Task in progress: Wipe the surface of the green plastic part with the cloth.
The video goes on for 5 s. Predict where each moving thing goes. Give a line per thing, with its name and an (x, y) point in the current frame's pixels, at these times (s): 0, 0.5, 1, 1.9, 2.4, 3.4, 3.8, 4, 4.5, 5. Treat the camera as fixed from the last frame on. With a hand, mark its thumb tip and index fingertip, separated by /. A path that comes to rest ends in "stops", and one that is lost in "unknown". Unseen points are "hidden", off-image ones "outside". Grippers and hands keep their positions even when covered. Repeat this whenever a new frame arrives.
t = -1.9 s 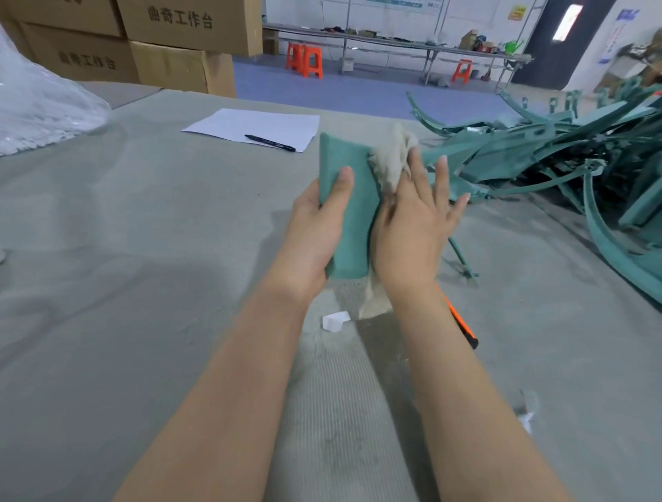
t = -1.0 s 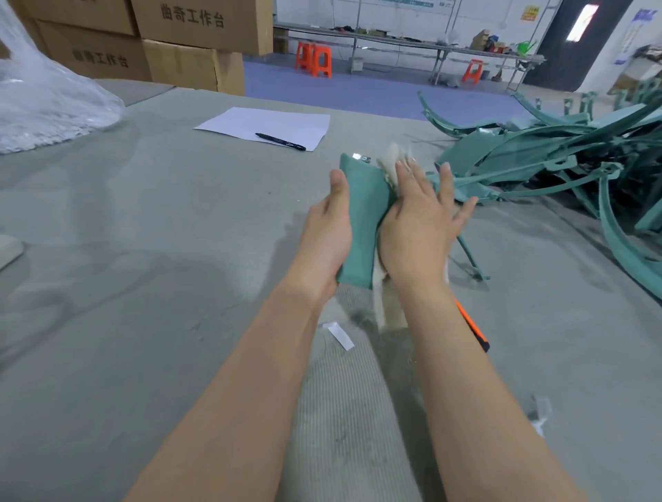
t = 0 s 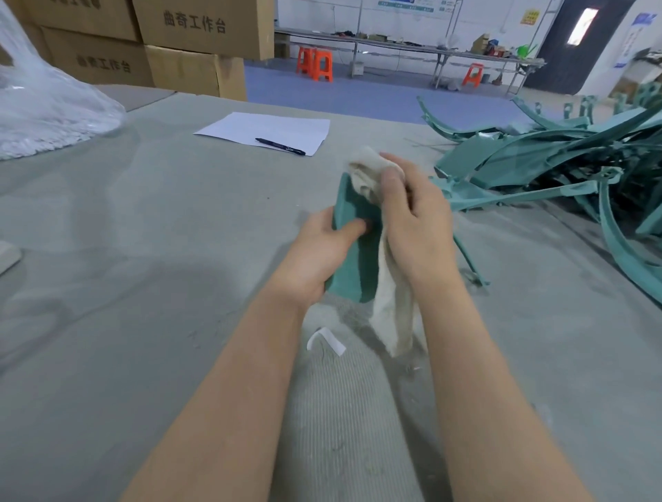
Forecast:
green plastic part: (358, 243) (365, 253) (342, 263) (341, 238) (379, 199) (381, 187) (370, 178) (397, 199) (378, 255) (346, 242)
off-white cloth: (389, 259) (394, 268) (368, 290) (363, 285) (377, 280) (367, 272) (354, 273) (389, 268) (399, 196) (361, 201)
left hand: (366, 223)/(373, 223) (379, 236)/(384, 239) (355, 222)/(369, 218) (357, 213)/(369, 210) (370, 195)/(375, 194) (377, 191)/(378, 185) (366, 185)/(363, 179) (397, 201)/(394, 203) (370, 175)/(403, 212) (343, 204)/(363, 197)
right hand: (387, 178)/(370, 163) (401, 172)/(394, 181) (345, 204)/(331, 188) (361, 195)/(351, 175) (408, 195)/(409, 189) (407, 192)/(397, 197) (392, 191)/(378, 201) (434, 193)/(414, 207) (394, 203)/(391, 182) (355, 208)/(352, 190)

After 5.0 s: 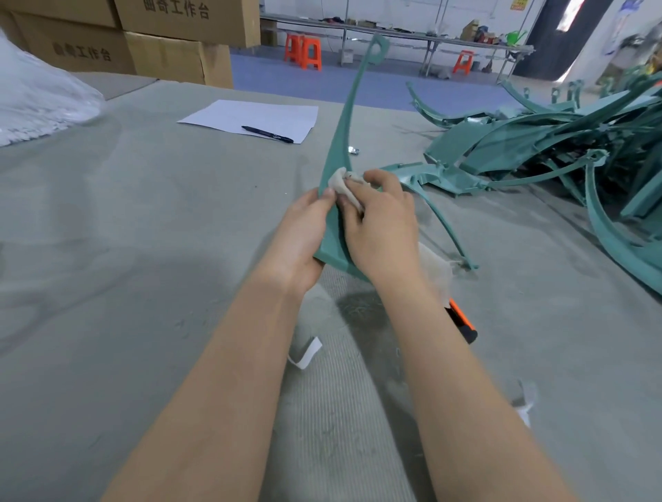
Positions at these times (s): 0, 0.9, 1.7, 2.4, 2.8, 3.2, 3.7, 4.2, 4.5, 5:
green plastic part: (335, 228) (343, 231) (367, 234) (384, 290) (373, 323) (337, 282) (297, 288) (267, 286) (252, 284) (246, 291)
off-white cloth: (350, 186) (356, 174) (394, 208) (405, 233) (382, 251) (393, 234) (402, 244) (409, 234) (424, 229) (407, 243)
left hand: (331, 189)/(351, 181) (340, 183)/(364, 185) (370, 188)/(390, 196) (383, 240)/(391, 245) (377, 219)/(379, 230) (338, 216)/(343, 232) (352, 216)/(356, 236) (338, 201)/(356, 221) (332, 206)/(360, 230) (344, 199)/(389, 228)
right hand: (344, 193)/(340, 175) (356, 185)/(351, 161) (392, 164)/(398, 181) (443, 150)/(425, 169) (414, 169)/(396, 188) (446, 182)/(420, 200) (409, 190)/(406, 208) (452, 184)/(425, 197) (476, 184)/(475, 186) (432, 169)/(430, 204)

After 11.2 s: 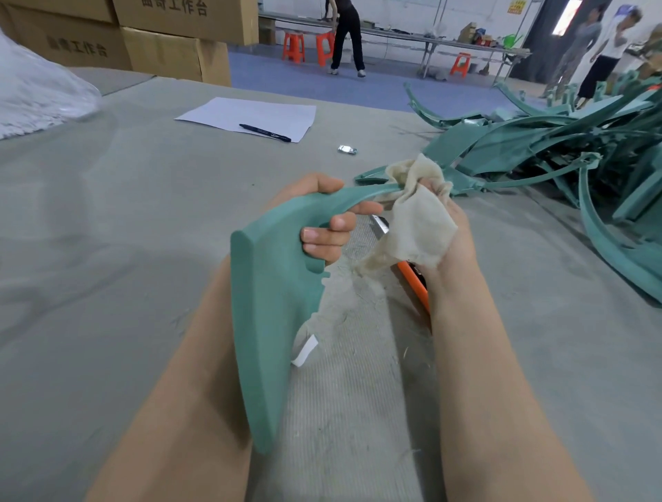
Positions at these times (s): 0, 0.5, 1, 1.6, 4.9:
green plastic part: (275, 288) (267, 282) (269, 282) (263, 282) (333, 250)
off-white cloth: hidden hidden (414, 205) (407, 204) (423, 132)
left hand: (343, 192)/(387, 214) (335, 187)/(381, 206) (339, 187)/(383, 206) (335, 184)/(383, 203) (278, 149)/(301, 132)

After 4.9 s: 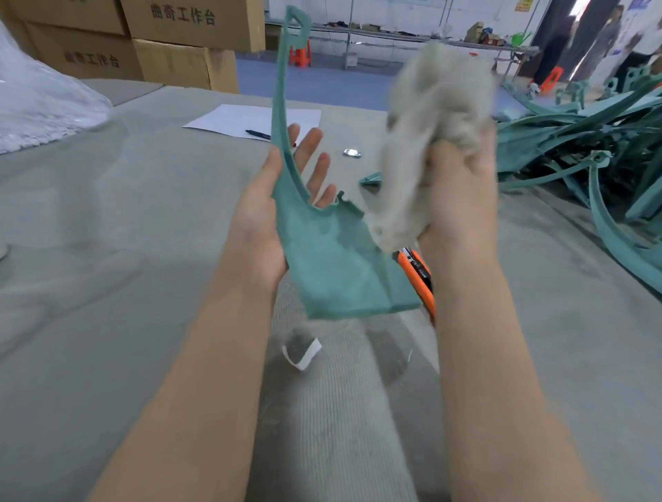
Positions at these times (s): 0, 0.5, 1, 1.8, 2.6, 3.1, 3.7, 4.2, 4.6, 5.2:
green plastic part: (336, 254) (338, 222) (340, 189) (324, 169) (300, 162) (338, 186) (322, 144) (275, 150) (286, 161) (316, 175)
off-white cloth: (424, 135) (262, 195) (408, 135) (366, 137) (343, 144) (366, 179) (278, 133) (294, 126) (420, 197) (380, 239)
right hand: (423, 148)/(433, 117) (239, 226)/(246, 227) (379, 154)/(396, 135) (348, 170)/(368, 139) (338, 164)/(344, 149) (361, 178)/(358, 160) (266, 181)/(272, 143) (277, 165)/(292, 131) (465, 166)/(445, 164) (401, 177)/(390, 179)

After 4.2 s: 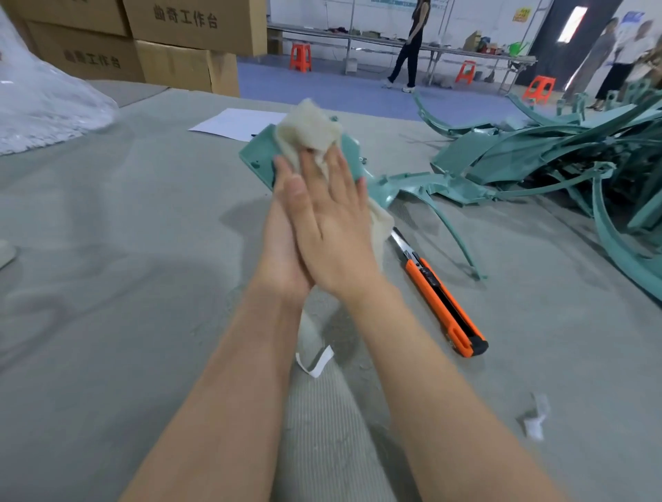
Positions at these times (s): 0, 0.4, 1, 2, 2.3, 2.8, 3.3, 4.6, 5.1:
green plastic part: (290, 157) (300, 169) (329, 183) (352, 179) (351, 171) (341, 168) (361, 199) (318, 193) (331, 199)
off-white cloth: (310, 135) (429, 205) (389, 247) (398, 250) (419, 196) (437, 228) (426, 240) (436, 234) hidden
left hand: (295, 163)/(322, 140) (253, 142)/(292, 139) (288, 147)/(318, 151) (320, 135)/(353, 152) (305, 127)/(345, 136) (286, 139)/(318, 142) (322, 159)/(342, 173) (271, 162)/(286, 180) (281, 158)/(299, 178)
right hand: (294, 173)/(306, 139) (474, 176)/(455, 174) (411, 185)/(400, 187) (436, 193)/(432, 204) (424, 178)/(412, 169) (470, 196)/(442, 190) (446, 203)/(451, 194) (483, 190)/(455, 187) unknown

